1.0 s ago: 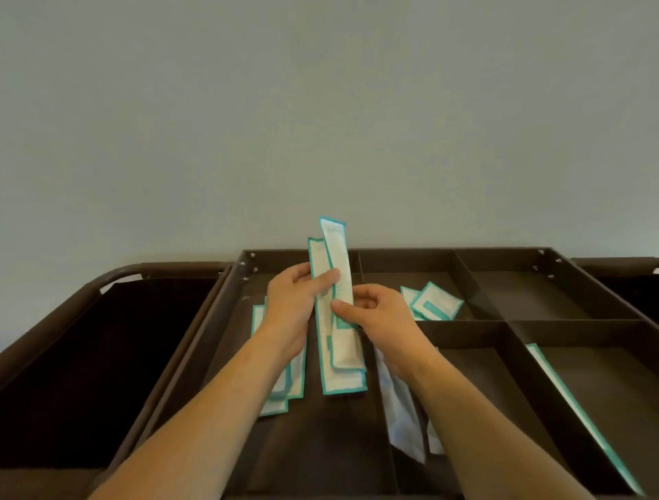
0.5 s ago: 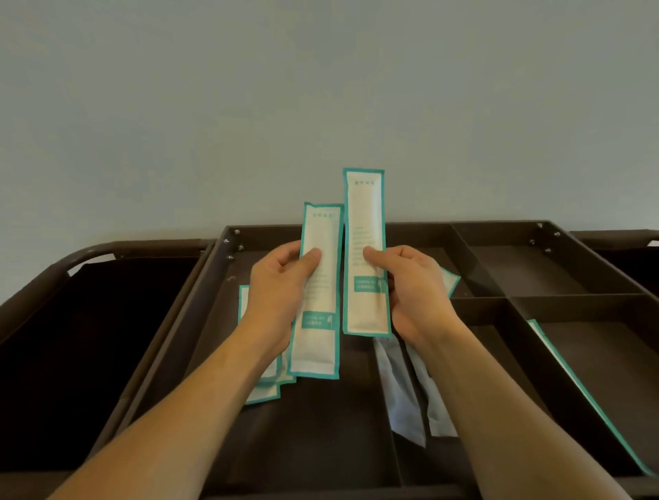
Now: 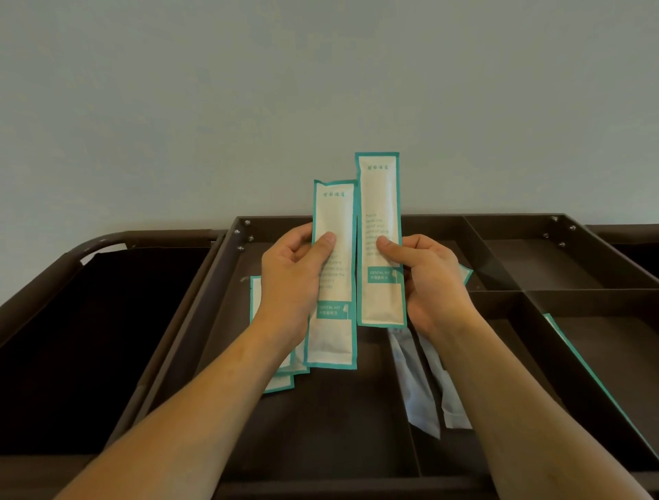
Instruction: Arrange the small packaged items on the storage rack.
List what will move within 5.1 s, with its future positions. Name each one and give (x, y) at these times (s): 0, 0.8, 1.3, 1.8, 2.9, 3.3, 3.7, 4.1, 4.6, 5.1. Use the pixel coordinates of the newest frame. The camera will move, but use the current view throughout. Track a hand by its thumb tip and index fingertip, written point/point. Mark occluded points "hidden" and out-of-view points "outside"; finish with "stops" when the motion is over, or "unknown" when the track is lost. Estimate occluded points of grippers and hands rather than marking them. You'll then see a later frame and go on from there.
white and teal slim packet: (380, 240) (548, 248) (550, 257) stops
white and teal slim packet: (334, 274) (455, 281) (496, 282) (518, 255) (513, 251) stops
white and teal slim packet: hidden (283, 317) (283, 317) (283, 317) (285, 301) (270, 268) (444, 195) (596, 224) outside outside
white and teal slim packet: hidden (305, 318) (305, 318) (305, 318) (298, 291) (290, 269) (430, 222) (502, 275) (503, 263) (501, 253)
longer white and teal packet: (255, 320) (255, 320) (255, 320) (255, 320) (267, 327) (281, 327) (437, 257) (512, 281) (505, 265) (498, 257)
left hand: (331, 233)/(332, 224) (455, 234)/(457, 225) (483, 236)/(479, 231) (477, 250)/(475, 241) (311, 333)/(247, 319) (294, 306)/(269, 298) (442, 250)/(435, 229) (574, 297)/(517, 253) (533, 282)/(524, 234) (528, 269)/(508, 230)
right hand: (378, 240)/(384, 250) (534, 249)/(538, 248) (506, 232)/(504, 250) (521, 261)/(526, 261) (292, 300)/(301, 298) (311, 278)/(315, 276) (450, 194)/(438, 218) (512, 246)/(508, 250) (532, 240)/(528, 239) (535, 238)/(536, 237)

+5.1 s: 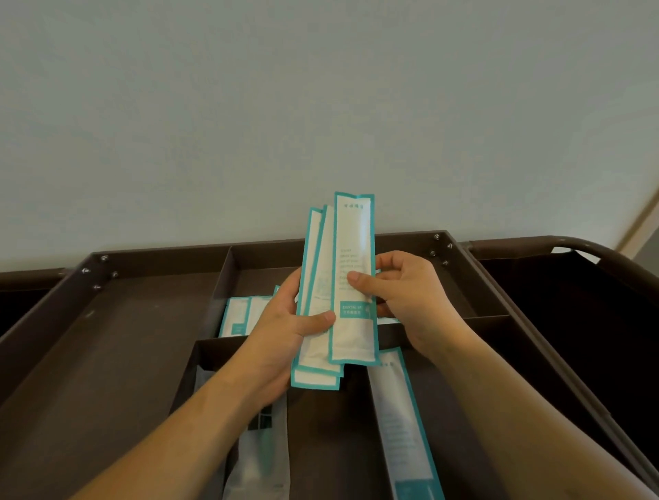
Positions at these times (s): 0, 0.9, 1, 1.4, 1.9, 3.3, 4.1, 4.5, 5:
white and teal slim packet: (354, 278) (388, 287) stops
white and teal slim packet: (323, 291) (324, 283) (325, 285) (333, 267) (322, 289) (409, 257) (416, 284) stops
longer white and teal packet: (309, 299) (299, 297) (298, 298) (302, 305) (295, 302) (311, 292) (342, 290) (435, 409) (440, 439)
left hand: (338, 312)/(326, 266) (334, 303)/(322, 263) (334, 303)/(320, 266) (336, 305)/(340, 287) (339, 305)/(317, 289) (322, 295)/(312, 272) (334, 302)/(340, 300) (350, 314)/(351, 303) (341, 322)/(343, 304)
right hand: (348, 276)/(361, 272) (391, 304)/(394, 282) (375, 275)/(379, 265) (342, 271)/(320, 273) (334, 280)/(319, 297) (422, 264)/(427, 252) (335, 291)/(336, 279) (418, 395)/(425, 378) (429, 445)/(439, 390)

